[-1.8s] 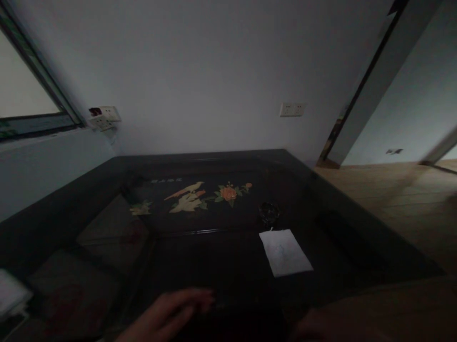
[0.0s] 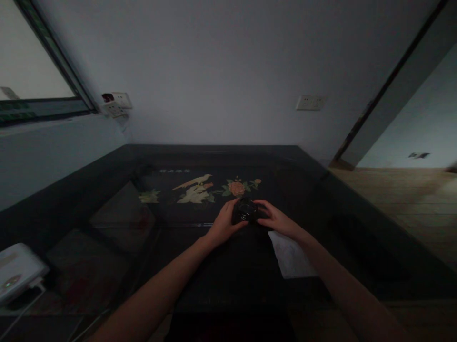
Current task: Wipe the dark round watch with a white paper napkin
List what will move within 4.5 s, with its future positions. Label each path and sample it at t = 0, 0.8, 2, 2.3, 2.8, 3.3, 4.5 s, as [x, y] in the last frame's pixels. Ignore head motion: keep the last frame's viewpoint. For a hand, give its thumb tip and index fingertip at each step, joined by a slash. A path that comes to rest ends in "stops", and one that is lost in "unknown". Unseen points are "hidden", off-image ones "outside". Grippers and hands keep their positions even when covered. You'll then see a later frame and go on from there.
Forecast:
dark round watch: [246, 210] [225, 200] [197, 195] [189, 194] stops
white paper napkin: [291, 256] [291, 256] [271, 245] [256, 239] [253, 252] [247, 238] [181, 223]
left hand: [245, 223]/[241, 200] [228, 209]/[220, 189] [208, 197]/[201, 180] [246, 220]/[248, 211] [246, 236]/[250, 226] [239, 225]/[246, 214] [179, 214]/[180, 210]
right hand: [256, 221]/[252, 202] [284, 230]/[283, 220] [277, 227]/[281, 227] [262, 222]/[266, 222] [252, 234]/[255, 229] [252, 231]/[250, 214] [250, 217]/[249, 214]

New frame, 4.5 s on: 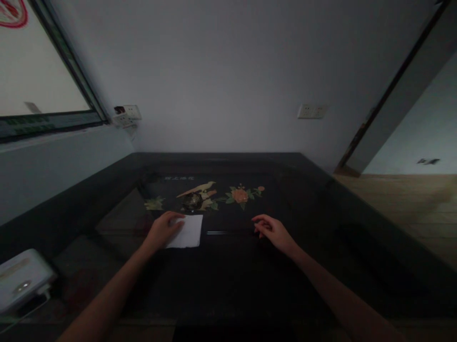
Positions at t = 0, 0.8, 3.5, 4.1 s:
left hand: [183, 221]/[184, 217] [187, 222]/[190, 216] [239, 236]/[245, 224] [239, 238]/[241, 241]
right hand: [254, 225]/[252, 222] [254, 228]/[251, 226] [251, 250]/[243, 276] [238, 224]/[244, 233]

